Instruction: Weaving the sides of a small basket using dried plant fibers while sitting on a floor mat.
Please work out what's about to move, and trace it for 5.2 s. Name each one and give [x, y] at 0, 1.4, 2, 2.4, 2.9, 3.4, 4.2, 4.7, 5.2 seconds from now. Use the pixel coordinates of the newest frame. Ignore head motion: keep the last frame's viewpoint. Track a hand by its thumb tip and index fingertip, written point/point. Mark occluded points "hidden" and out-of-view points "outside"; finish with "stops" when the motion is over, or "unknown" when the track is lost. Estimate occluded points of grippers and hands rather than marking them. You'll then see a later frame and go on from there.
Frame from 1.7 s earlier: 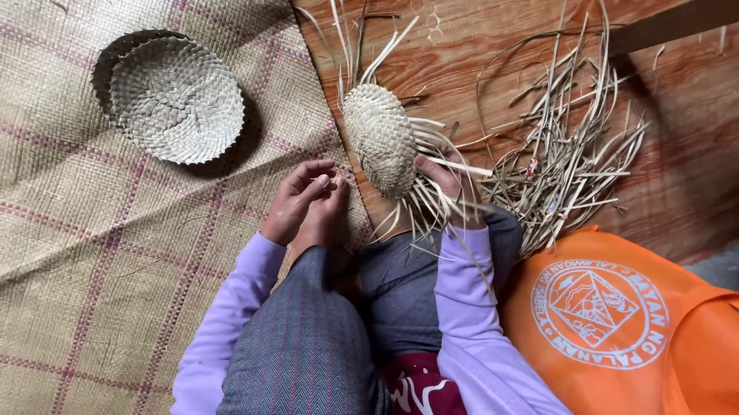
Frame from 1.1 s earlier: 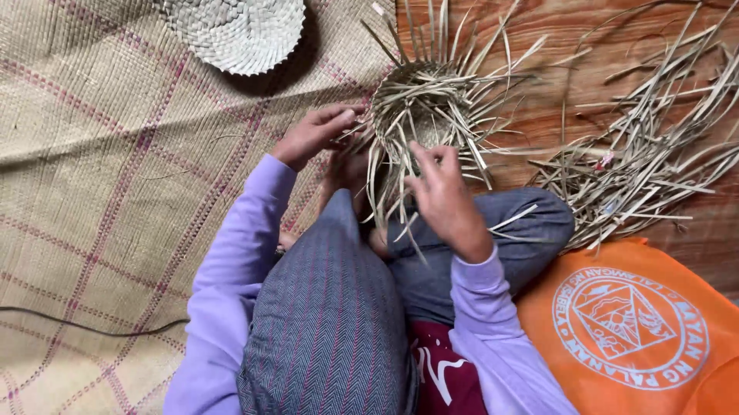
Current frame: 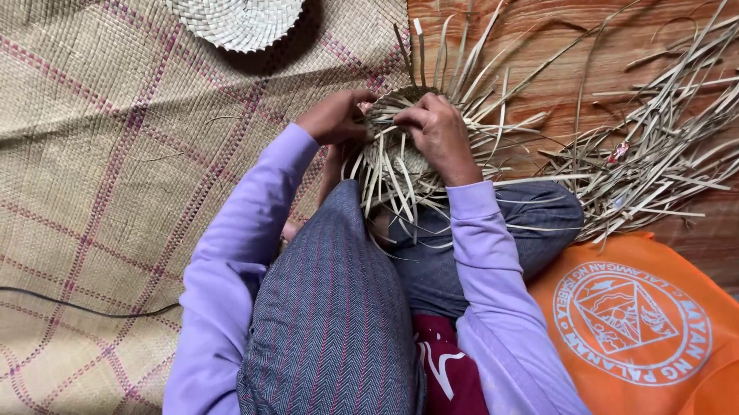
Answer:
left hand: [366, 134]/[380, 104] [372, 124]/[378, 113] [370, 127]/[376, 109] [369, 131]/[378, 109] [359, 116]/[368, 96] [366, 120]/[365, 113] [362, 133]/[357, 127] [362, 130]/[355, 131] [364, 132]/[364, 126]
right hand: [407, 122]/[398, 124] [401, 110]/[400, 113] [401, 109]/[397, 113] [395, 113]/[394, 115] [395, 114]/[397, 114] [394, 119]/[393, 115] stops

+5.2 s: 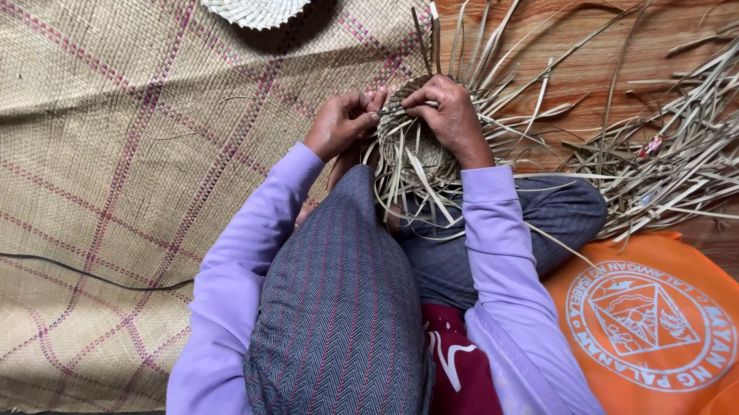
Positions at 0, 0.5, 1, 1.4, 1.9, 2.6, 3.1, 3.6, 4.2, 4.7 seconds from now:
left hand: [378, 121]/[378, 115] [378, 116]/[376, 109] [381, 115]/[380, 107] [389, 118]/[380, 112] [382, 114]/[377, 110] [379, 114]/[379, 112] [381, 113]/[381, 113] [389, 120]/[385, 116] [391, 119]/[383, 107] [395, 111]/[390, 103]
right hand: [406, 110]/[407, 107] [407, 109]/[409, 105] [407, 111]/[407, 107] [406, 113]/[407, 108] [410, 109]/[407, 107] [422, 100]/[403, 103] [432, 108]/[421, 105] [450, 90]/[445, 68] [411, 103]/[422, 102] [415, 102]/[422, 98]

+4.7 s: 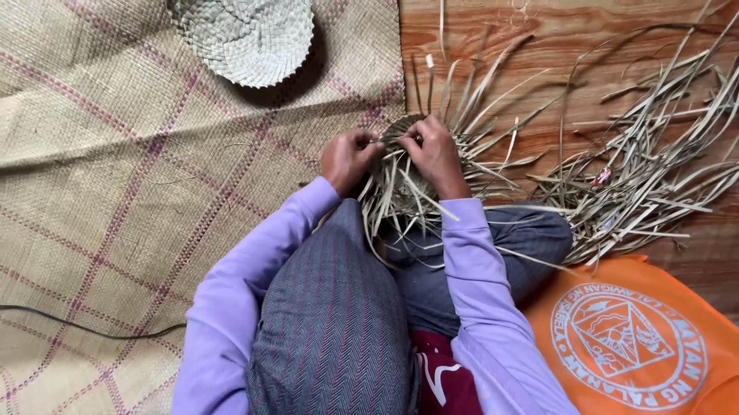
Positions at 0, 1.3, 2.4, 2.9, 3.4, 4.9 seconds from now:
right hand: [403, 142]/[410, 140] [411, 148]/[417, 146] [423, 157]/[429, 157] [423, 157]/[428, 157] [422, 156]/[428, 156] [404, 144]/[404, 144]

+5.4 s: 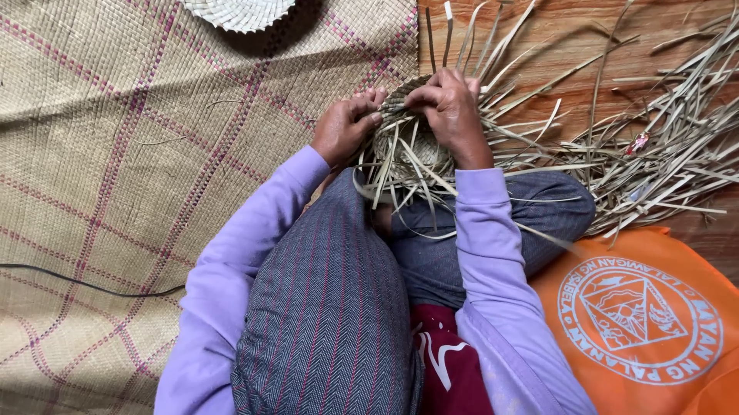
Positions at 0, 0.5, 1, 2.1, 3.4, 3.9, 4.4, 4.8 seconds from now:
right hand: [408, 101]/[408, 104] [401, 110]/[402, 109] [404, 114]/[403, 107] [401, 122]/[401, 108] stops

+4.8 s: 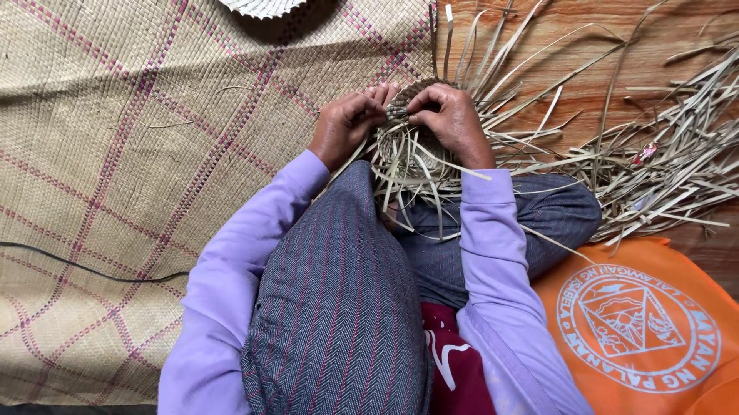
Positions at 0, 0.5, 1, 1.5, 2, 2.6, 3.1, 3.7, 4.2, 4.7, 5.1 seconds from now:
left hand: [386, 119]/[381, 113] [383, 119]/[379, 113] [382, 124]/[375, 122] [382, 124]/[379, 121] [380, 115]/[378, 116] [389, 128]/[385, 115] [405, 136]/[387, 101] [396, 120]/[391, 105] [396, 110]/[392, 101] stops
right hand: [409, 123]/[411, 111] [406, 120]/[407, 112] [415, 116]/[412, 112] [453, 117]/[449, 113] [577, 71]/[579, 67] [409, 112]/[417, 110] [413, 106]/[423, 104] [415, 109]/[421, 105] [422, 111]/[426, 108] [434, 112]/[441, 111] [438, 113]/[442, 113]

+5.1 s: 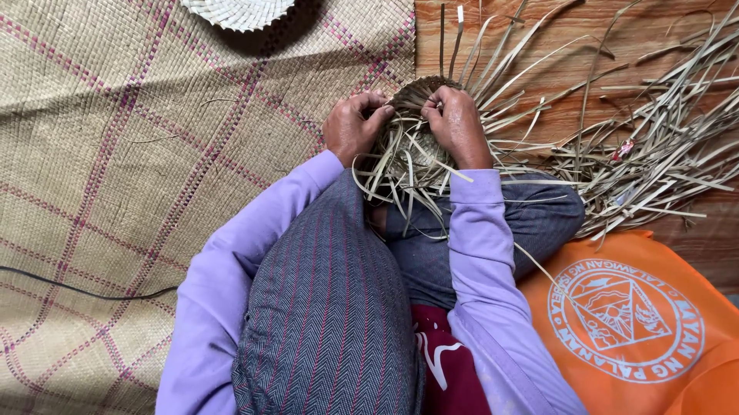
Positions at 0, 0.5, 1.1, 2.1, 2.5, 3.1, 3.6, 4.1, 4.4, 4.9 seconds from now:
left hand: [386, 110]/[383, 104] [389, 111]/[384, 105] [374, 84]/[386, 104] [362, 136]/[381, 92] [386, 89]/[377, 103] [391, 98]/[381, 102] [395, 101]/[381, 108] [400, 113]/[377, 109] [399, 113]/[384, 104] [389, 120]/[368, 113]
right hand: [426, 114]/[430, 114] [428, 114]/[431, 114] [427, 114]/[428, 113] [418, 108]/[406, 101] [421, 108]/[414, 105] [422, 111]/[411, 102] [420, 102]/[427, 100] [422, 91]/[417, 96] [414, 96]/[407, 102] [404, 109]/[401, 104]

